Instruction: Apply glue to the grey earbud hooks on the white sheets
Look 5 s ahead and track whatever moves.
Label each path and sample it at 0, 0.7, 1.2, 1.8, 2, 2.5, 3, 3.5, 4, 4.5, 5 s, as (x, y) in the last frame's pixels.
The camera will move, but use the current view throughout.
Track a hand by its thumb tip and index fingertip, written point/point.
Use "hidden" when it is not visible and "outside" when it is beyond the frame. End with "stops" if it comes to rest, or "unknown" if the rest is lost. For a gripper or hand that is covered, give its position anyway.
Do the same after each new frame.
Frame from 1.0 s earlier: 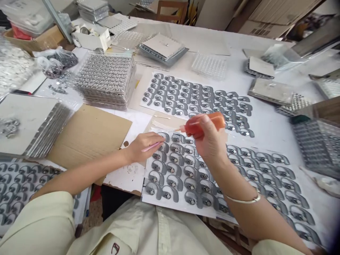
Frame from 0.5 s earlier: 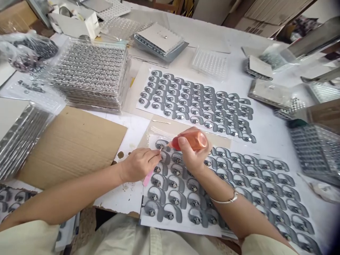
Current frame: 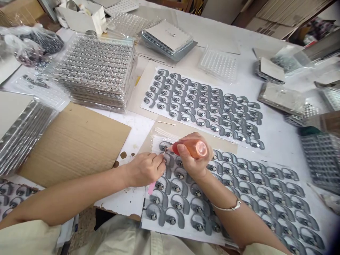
orange-red glue squeeze bottle: (189, 147) (185, 149) (186, 149) (188, 149) (188, 149) (216, 137) (196, 158) (194, 160) (190, 163) (185, 171) (184, 173)
right hand: (177, 144)/(182, 142) (174, 145)/(178, 146) (175, 144)/(180, 146) (177, 144)/(180, 145) (178, 143)/(182, 145) (209, 133)/(206, 132) (188, 157)/(193, 150) (185, 158)/(191, 150) (179, 160)/(188, 154) (173, 167)/(181, 158) (171, 170)/(179, 161)

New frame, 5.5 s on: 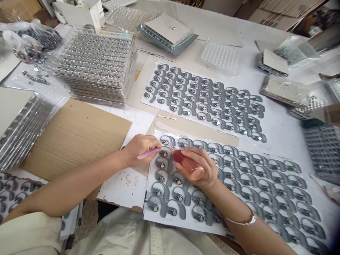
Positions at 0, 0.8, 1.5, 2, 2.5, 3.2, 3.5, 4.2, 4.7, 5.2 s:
orange-red glue squeeze bottle: (186, 164) (187, 162) (187, 163) (192, 154) (224, 153) (189, 161) (186, 161) (187, 161) (188, 160) (189, 161)
pink pointed stick tool: (150, 152) (148, 148) (147, 145) (147, 146) (148, 168) (152, 178) stops
left hand: (159, 149)/(159, 152) (161, 148)/(160, 149) (160, 147)/(159, 147) (160, 147)/(159, 147) (159, 162)/(161, 162) (159, 167)/(159, 167) stops
right hand: (174, 162)/(182, 152) (175, 161)/(182, 151) (175, 162)/(181, 151) (186, 154)/(191, 144) (222, 150)/(216, 144) (178, 158)/(182, 153) (175, 158)/(181, 153) (176, 158)/(181, 152) stops

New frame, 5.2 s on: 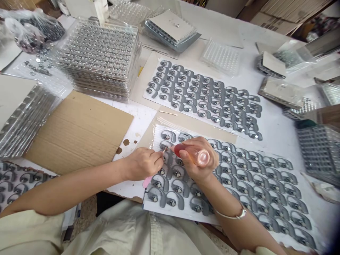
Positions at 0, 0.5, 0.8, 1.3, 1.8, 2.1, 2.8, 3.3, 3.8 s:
orange-red glue squeeze bottle: (191, 153) (211, 155) (195, 165) (194, 164) (191, 167) (190, 168) stops
pink pointed stick tool: (152, 170) (151, 166) (150, 166) (150, 166) (150, 166) (150, 167) (149, 163) (149, 160) (148, 157)
left hand: (161, 160)/(159, 161) (156, 157)/(156, 160) (157, 157)/(158, 159) (157, 157)/(158, 159) (157, 157)/(158, 159) (157, 157)/(158, 159) (158, 156)/(158, 157) stops
right hand: (179, 150)/(185, 146) (198, 155)/(211, 138) (183, 161)/(191, 153) (182, 160)/(189, 153) (177, 163)/(190, 155) (178, 165)/(186, 157) (177, 166)/(193, 162) (176, 166)/(193, 168) (176, 167)/(182, 163)

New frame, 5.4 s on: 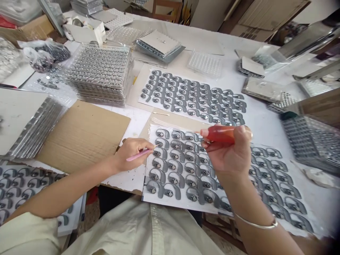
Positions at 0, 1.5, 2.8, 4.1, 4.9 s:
orange-red glue squeeze bottle: (226, 135) (177, 159) (179, 159) (185, 172) (179, 171)
pink pointed stick tool: (140, 154) (145, 177) (144, 175) (140, 173) (141, 173)
left hand: (153, 152)/(154, 151) (152, 166)/(152, 167) (153, 165)/(152, 167) (151, 164)/(152, 165) (150, 163)/(152, 164)
right hand: (238, 125)/(224, 131) (168, 160)/(171, 151) (169, 160)/(173, 151) (174, 169)/(182, 159) (170, 168)/(175, 159)

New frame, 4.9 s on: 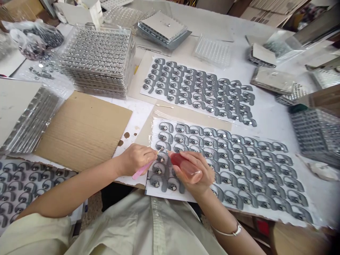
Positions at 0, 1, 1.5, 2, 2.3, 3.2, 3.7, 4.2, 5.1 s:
orange-red glue squeeze bottle: (185, 166) (175, 175) (174, 176) (181, 170) (183, 170) (178, 170) (230, 157) (198, 172) (183, 171)
pink pointed stick tool: (144, 167) (144, 168) (144, 166) (142, 159) (141, 159) (141, 155) (141, 158) (144, 186) (145, 185)
left hand: (154, 158)/(156, 159) (154, 158)/(155, 158) (155, 157)/(156, 158) (154, 155)/(155, 156) (154, 155)/(156, 156) (154, 154)/(155, 154) (153, 156)/(153, 155) (154, 174)/(159, 176) (153, 174)/(158, 174)
right hand: (174, 163)/(181, 154) (166, 172)/(174, 162) (164, 172)/(170, 164) (170, 168)/(178, 160) (172, 166)/(178, 159) (169, 167)/(174, 158) (223, 156)/(214, 149) (189, 170)/(193, 160) (173, 167)/(183, 161)

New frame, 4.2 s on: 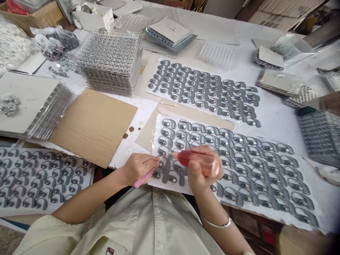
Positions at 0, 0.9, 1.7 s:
orange-red glue squeeze bottle: (197, 161) (184, 161) (186, 160)
right hand: (189, 159)/(193, 151) (174, 158)/(183, 152) (176, 157)/(184, 153)

